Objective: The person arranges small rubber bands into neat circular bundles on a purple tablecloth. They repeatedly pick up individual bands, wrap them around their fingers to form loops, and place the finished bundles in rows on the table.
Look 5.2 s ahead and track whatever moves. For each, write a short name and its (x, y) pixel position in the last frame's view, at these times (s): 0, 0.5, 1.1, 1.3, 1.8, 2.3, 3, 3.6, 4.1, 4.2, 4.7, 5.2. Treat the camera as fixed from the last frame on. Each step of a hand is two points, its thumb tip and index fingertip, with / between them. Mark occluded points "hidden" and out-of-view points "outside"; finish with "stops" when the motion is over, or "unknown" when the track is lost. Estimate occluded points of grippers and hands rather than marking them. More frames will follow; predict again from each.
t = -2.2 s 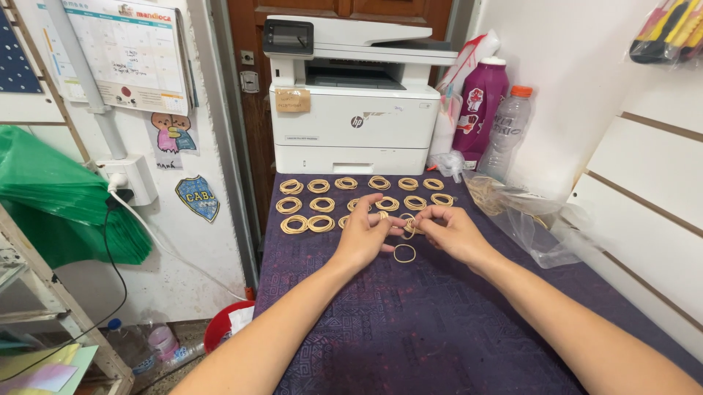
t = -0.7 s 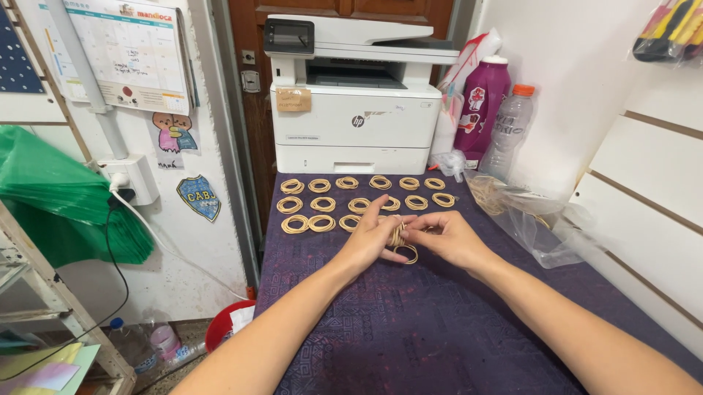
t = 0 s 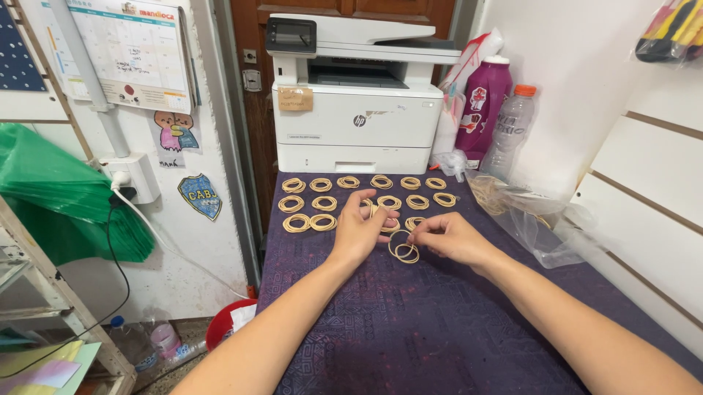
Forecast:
bunch of tan rubber bands: (370, 210) (374, 209) (395, 231) (397, 234) (394, 223) (373, 213) (377, 214) (396, 228) (372, 209) (369, 208) (373, 209) (376, 212)
single tan rubber band: hidden hidden hidden hidden hidden hidden hidden (407, 223) (403, 242) (399, 246) (409, 249) hidden
left hand: (388, 210)/(375, 195) (385, 215)/(378, 197) (396, 216)/(389, 195) (401, 219)/(393, 198) (403, 229)/(389, 201) (385, 217)/(371, 196) (386, 216)/(376, 198) (409, 203)/(386, 197) (375, 210)/(371, 199) (375, 209)/(372, 197) (376, 211)/(378, 199) (384, 216)/(381, 201)
right hand: (413, 239)/(408, 241) (418, 246)/(417, 245) (408, 235)/(403, 229) (403, 237)/(400, 231) (408, 231)/(405, 229) (418, 234)/(416, 236) (418, 248)/(420, 248) (408, 228)/(406, 225) (412, 238)/(407, 239) (410, 243)/(405, 244) (418, 246)/(419, 249) (417, 237)/(419, 239)

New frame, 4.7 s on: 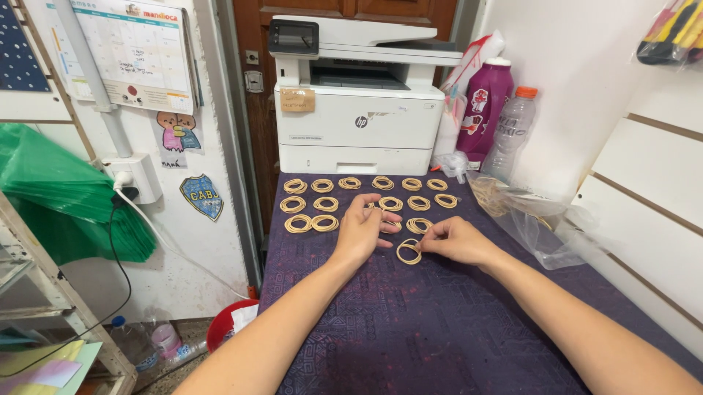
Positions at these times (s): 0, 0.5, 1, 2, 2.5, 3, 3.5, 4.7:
bunch of tan rubber bands: (375, 210) (378, 212) (399, 228) (401, 227) (377, 221) (385, 224) (396, 224) (385, 229)
left hand: (377, 211)/(379, 199) (385, 216)/(382, 201) (412, 201)/(393, 198) (409, 201)/(390, 195) (379, 190)/(369, 195) (386, 191)/(379, 197) (399, 193)/(387, 194) (389, 193)/(389, 202)
right hand: (419, 247)/(420, 249) (418, 237)/(420, 239) (409, 227)/(407, 229) (406, 222)/(408, 226) (411, 238)/(409, 243) (419, 250)/(421, 251) (410, 234)/(409, 235) (421, 248)/(427, 250)

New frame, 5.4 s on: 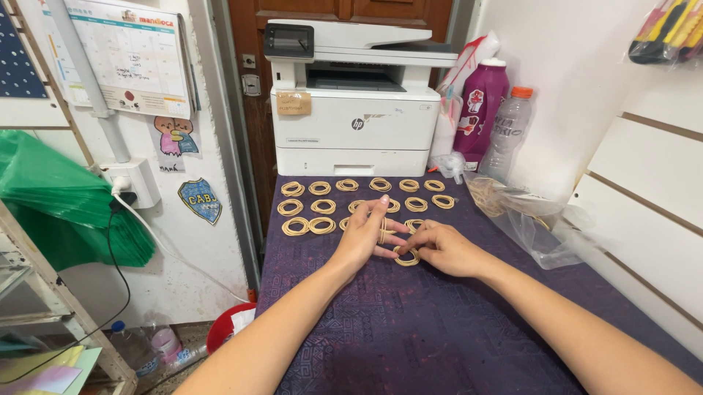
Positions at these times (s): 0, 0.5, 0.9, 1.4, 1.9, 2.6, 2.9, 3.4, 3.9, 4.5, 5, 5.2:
clear plastic bag of rubber bands: (523, 218) (523, 218) (523, 218) (523, 218) (523, 218) (523, 218) (523, 218) (523, 218) (519, 207) (507, 206) (518, 212) (516, 211)
bunch of tan rubber bands: (382, 230) (399, 236) (392, 228) (381, 228) (402, 227) hidden hidden hidden hidden hidden hidden hidden
left hand: (386, 195)/(385, 205) (408, 200)/(398, 202) (393, 197)/(394, 208) (384, 195)/(389, 207) (407, 198)/(396, 203) (384, 207)/(385, 209) (386, 208)/(387, 210) (395, 216)/(399, 216) (406, 225)/(408, 224) (408, 229)/(404, 217) (404, 233)/(404, 220) (403, 234)/(402, 220)
right hand: (419, 252)/(402, 252) (401, 239)/(396, 236) (414, 233)/(411, 234) (412, 245)/(416, 250) (403, 240)/(400, 233) (406, 250)/(402, 253) (414, 244)/(416, 240) (546, 239)/(552, 254) (499, 240)/(494, 217) (477, 230)/(465, 217) (510, 215)/(498, 200) (509, 213)/(507, 204)

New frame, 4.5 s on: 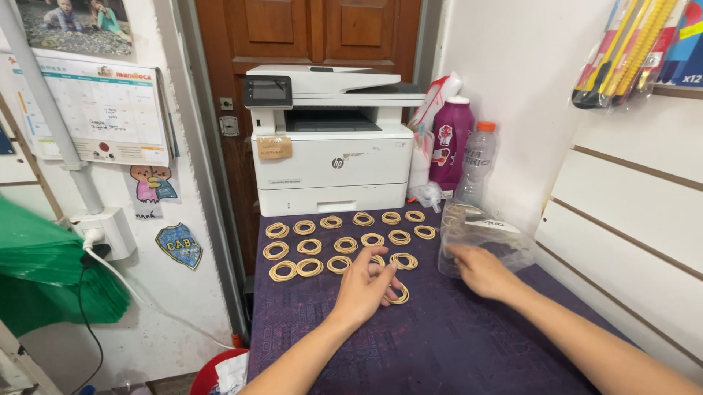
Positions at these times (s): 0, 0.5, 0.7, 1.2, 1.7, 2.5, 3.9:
clear plastic bag of rubber bands: (483, 235) (494, 236) (493, 235) (500, 232) (504, 232) (499, 244) (499, 244)
handful of tan rubber bands: hidden hidden hidden hidden hidden (497, 255) (395, 270)
single tan rubber band: hidden hidden hidden hidden hidden (495, 275) (481, 316)
left hand: (394, 266)/(389, 253) (390, 270)/(388, 256) (389, 271)/(387, 256) (390, 271)/(387, 258) (393, 274)/(389, 260) (397, 279)/(398, 273) (398, 268)/(391, 262)
right hand: (458, 258)/(446, 246) (487, 239)/(475, 225) (486, 237)/(483, 228) (492, 278)/(482, 224) (489, 235)/(489, 229) (501, 251)/(494, 243) (407, 275)/(406, 270)

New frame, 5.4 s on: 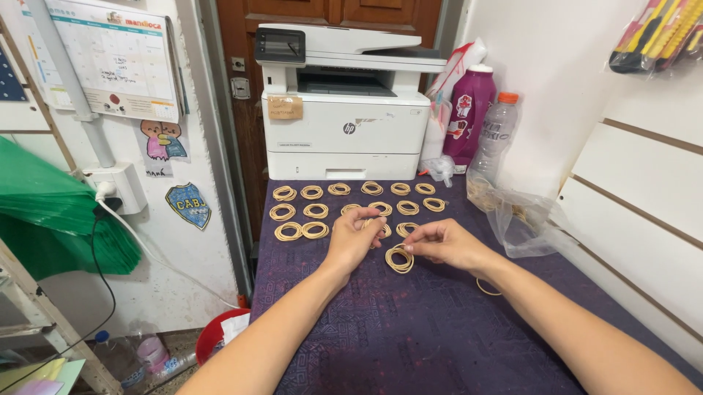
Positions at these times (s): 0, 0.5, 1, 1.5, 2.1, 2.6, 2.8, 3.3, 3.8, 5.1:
coiled stack of rubber bands: (399, 260) (399, 260) (399, 260) (399, 260) (399, 260) (399, 262) (411, 259) (421, 254) stops
handful of tan rubber bands: (371, 228) (379, 242) (375, 247) (374, 230) (367, 225) (366, 222) (367, 222) (367, 224) (376, 235) (388, 235)
single tan rubber band: (488, 286) (488, 286) (489, 285) (440, 261) (397, 228) (387, 220) (392, 221) (392, 225) (402, 238) (441, 225)
left hand: (385, 221)/(380, 214) (383, 223)/(377, 213) (383, 221)/(385, 220) (395, 228)/(395, 221) (391, 223)/(387, 218) (387, 221)/(382, 218) (387, 221)/(384, 217) (387, 223)/(384, 220) (398, 234)/(396, 231) (382, 221)/(391, 211)
right hand: (408, 251)/(403, 247) (403, 253)/(402, 244) (494, 282)/(481, 269) (448, 254)/(441, 253) (420, 228)/(419, 223) (401, 260)/(407, 257) (411, 259)/(418, 255) (421, 252)/(427, 250) (408, 235)/(404, 224) (450, 223)/(455, 220)

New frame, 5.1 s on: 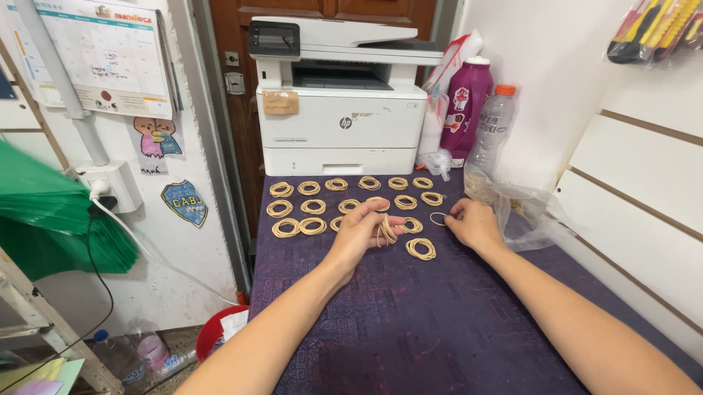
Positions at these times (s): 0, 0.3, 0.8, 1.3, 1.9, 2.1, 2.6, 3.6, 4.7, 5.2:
single tan rubber band: hidden hidden hidden (399, 222) (450, 199) (438, 213) (437, 217) hidden hidden hidden
left hand: (380, 216)/(389, 205) (385, 220)/(383, 202) (393, 221)/(385, 201) (393, 227)/(385, 208) (386, 236)/(384, 211) (383, 237)/(383, 210) (383, 236)/(383, 208) (398, 245)/(396, 218) stops
right hand: (448, 217)/(453, 213) (426, 210)/(426, 205) (399, 234)/(397, 227) (411, 222)/(409, 218) (445, 211)/(446, 207) (440, 221)/(440, 218) (444, 226)/(444, 224) (398, 237)/(395, 230) (442, 224)/(440, 223) (445, 223)/(445, 222)

